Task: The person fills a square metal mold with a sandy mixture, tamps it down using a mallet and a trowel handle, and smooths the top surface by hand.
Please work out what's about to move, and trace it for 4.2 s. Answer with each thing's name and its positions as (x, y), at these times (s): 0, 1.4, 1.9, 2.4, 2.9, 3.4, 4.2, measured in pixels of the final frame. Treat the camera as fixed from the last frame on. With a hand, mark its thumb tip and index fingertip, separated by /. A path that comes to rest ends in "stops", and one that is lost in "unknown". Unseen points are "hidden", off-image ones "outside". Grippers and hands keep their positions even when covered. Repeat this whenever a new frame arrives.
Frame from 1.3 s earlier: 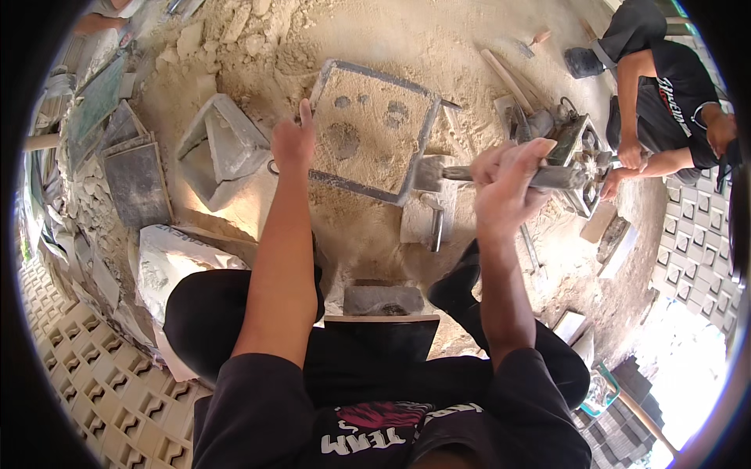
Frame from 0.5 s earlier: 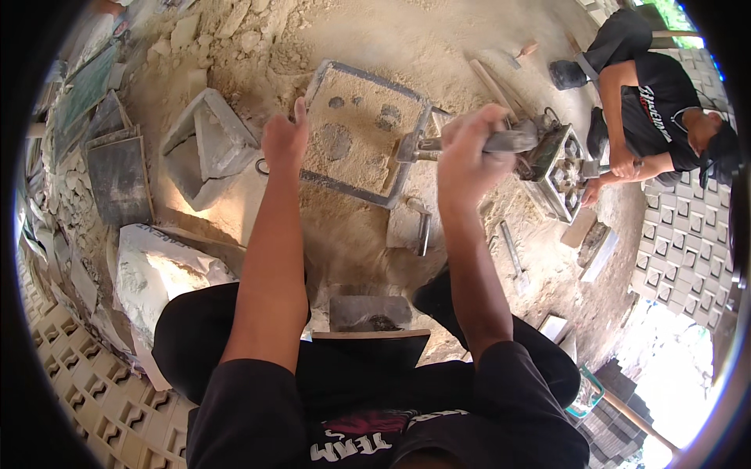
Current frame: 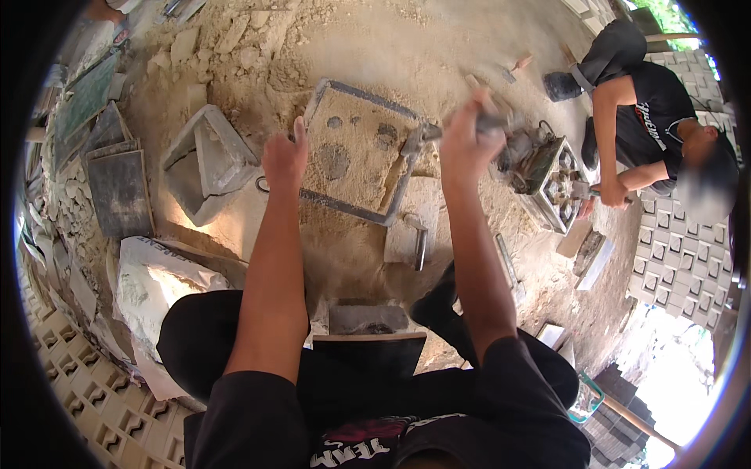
metal tamper with a flat head: (444, 131) (374, 70) (345, 66) (348, 71) (355, 84) (366, 105) (363, 105)
right hand: (491, 93)/(464, 126) (359, 12)/(379, 53) (321, 24)/(333, 57) (320, 33)/(340, 66) (353, 9)/(357, 65) (365, 41)/(380, 91) (368, 36)/(373, 84)

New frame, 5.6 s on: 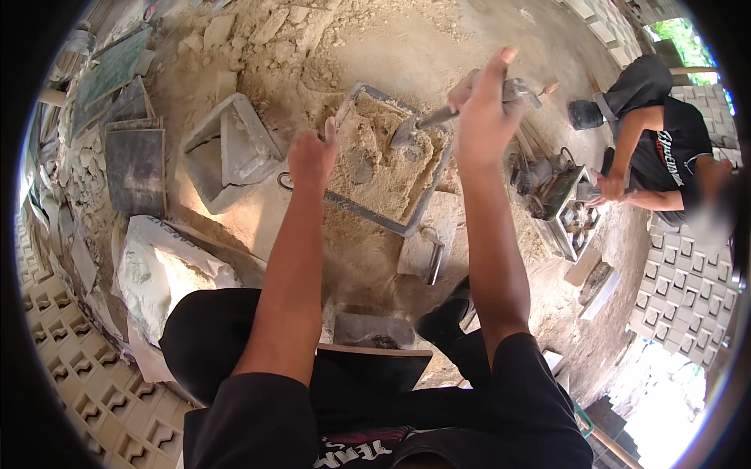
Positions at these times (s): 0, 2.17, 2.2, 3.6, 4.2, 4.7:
metal tamper with a flat head: (448, 113) (457, 216) (459, 219) (486, 154) (495, 118) (484, 105)
right hand: (512, 59)/(479, 110) (509, 197)/(478, 226) (512, 196)/(480, 228) (534, 104)/(517, 133) (547, 54)/(534, 87) (530, 43)/(521, 91)

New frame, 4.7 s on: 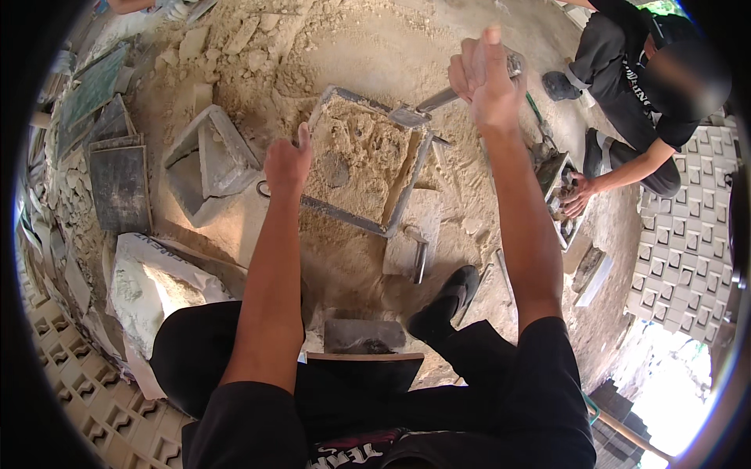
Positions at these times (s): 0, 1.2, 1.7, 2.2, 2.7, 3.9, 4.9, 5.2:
metal tamper with a flat head: (448, 96) (420, 98) (379, 64) (387, 75) (402, 82) (369, 55) (359, 63) (366, 69)
right hand: (491, 27)/(487, 78) (436, 42)/(443, 83) (383, 4)/(399, 41) (405, 21)/(415, 57) (410, 29)/(424, 64) outside/(407, 21) outside/(370, 38) (377, 2)/(374, 45)

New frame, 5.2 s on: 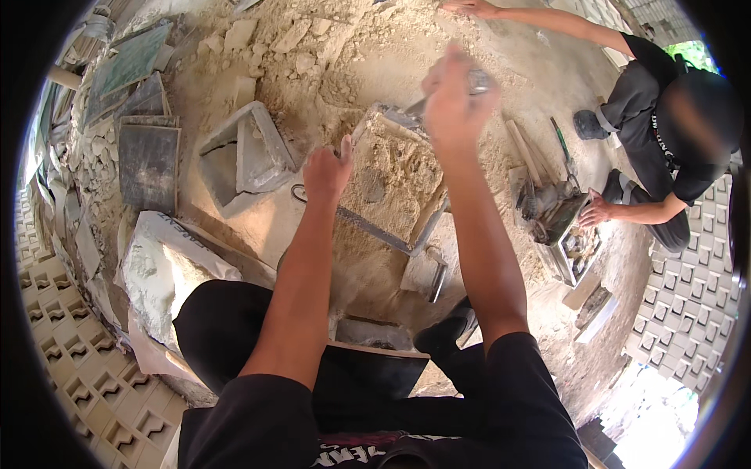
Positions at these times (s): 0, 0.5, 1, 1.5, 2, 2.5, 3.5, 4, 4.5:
metal tamper with a flat head: (426, 104) (430, 122) (402, 113) (388, 107) (373, 125) (347, 155) (318, 184) (357, 200) (353, 209)
left hand: (348, 140)/(329, 159) (350, 141)/(330, 161) (350, 141)/(334, 160) (345, 139)/(334, 157) (338, 138)/(341, 152) (320, 146)/(350, 142) (307, 149)/(330, 138) (309, 162)/(337, 150) (308, 161)/(335, 149)
right hand: (445, 40)/(436, 82) (451, 59)/(445, 101) (414, 55)/(425, 92) (383, 61)/(408, 86) (363, 91)/(374, 120) (339, 109)/(350, 136) (303, 154)/(330, 178) (360, 140)/(366, 183) (339, 161)/(351, 204)

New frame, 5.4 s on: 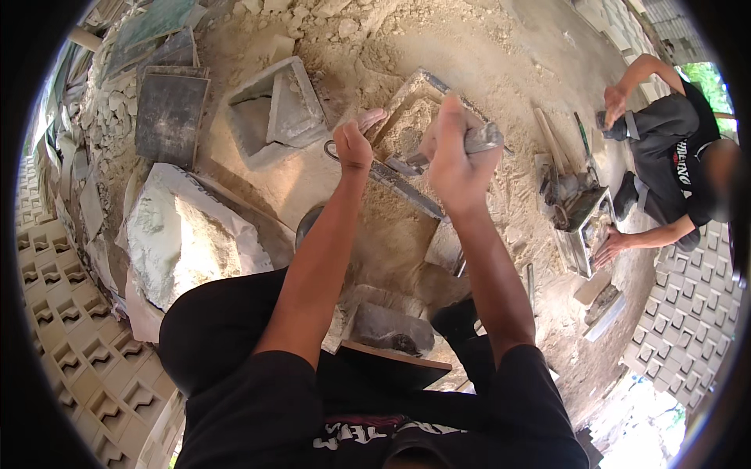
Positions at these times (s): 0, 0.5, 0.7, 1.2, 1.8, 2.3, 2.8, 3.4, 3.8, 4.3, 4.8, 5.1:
metal tamper with a flat head: (432, 156) (444, 174) (445, 179) (462, 193) (476, 210) (474, 178) (505, 165) (486, 151) (503, 146) (477, 119) (451, 95) (448, 101)
left hand: (352, 119)/(377, 112) (353, 121)/(377, 114) (354, 121)/(377, 115) (355, 123)/(378, 117) (353, 119)/(377, 115) (354, 120)/(376, 115) (355, 121)/(377, 116) (355, 121)/(375, 115) (382, 122)/(385, 113) (398, 127)/(401, 110) (388, 122)/(385, 100) (387, 125)/(386, 104)
right hand: (448, 105)/(444, 149) (471, 129)/(460, 174) (472, 145)/(461, 187) (495, 171)/(480, 210) (502, 185)/(486, 218) (504, 155)/(490, 187) (583, 140)/(546, 164) (551, 110)/(519, 144) (536, 108)/(523, 145) (478, 92)/(487, 117) (446, 73)/(470, 99) (433, 81)/(458, 103)

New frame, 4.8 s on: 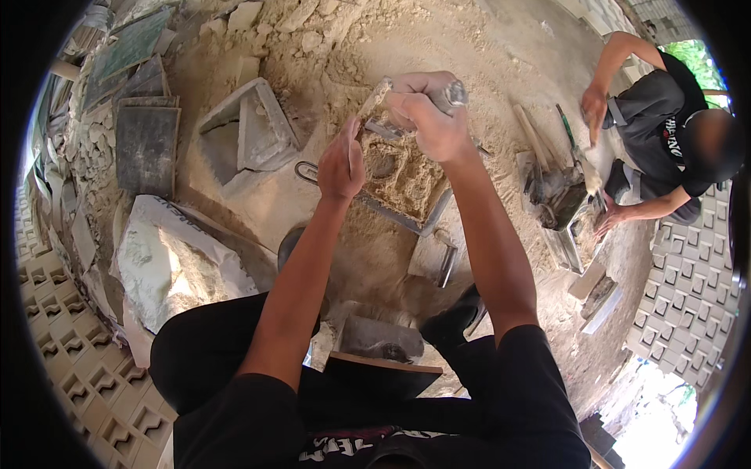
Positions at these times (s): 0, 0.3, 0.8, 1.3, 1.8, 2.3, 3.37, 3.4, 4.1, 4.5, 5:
metal tamper with a flat head: (405, 115) (403, 121) (445, 146) (455, 173) (451, 129) (443, 74) (388, 135) (387, 127) (537, 222) (534, 209) (523, 199)
left hand: (354, 141)/(351, 117) (354, 144)/(352, 121) (362, 145)/(366, 124) (369, 152)/(374, 135) (373, 155)/(372, 124) (356, 146)/(357, 118) (332, 138)/(340, 118) (331, 138)/(340, 119) (423, 139)/(405, 103) (449, 179)/(450, 141) (439, 183)/(453, 151)
right hand: (397, 92)/(427, 116) (383, 103)/(413, 123) (459, 114)/(464, 143) (481, 143)/(474, 173) (477, 87)/(469, 115) (483, 16)/(471, 53) (407, 85)/(398, 113) (399, 84)/(391, 109) (552, 191)/(546, 213) (543, 181)/(536, 198) (516, 180)/(511, 203)

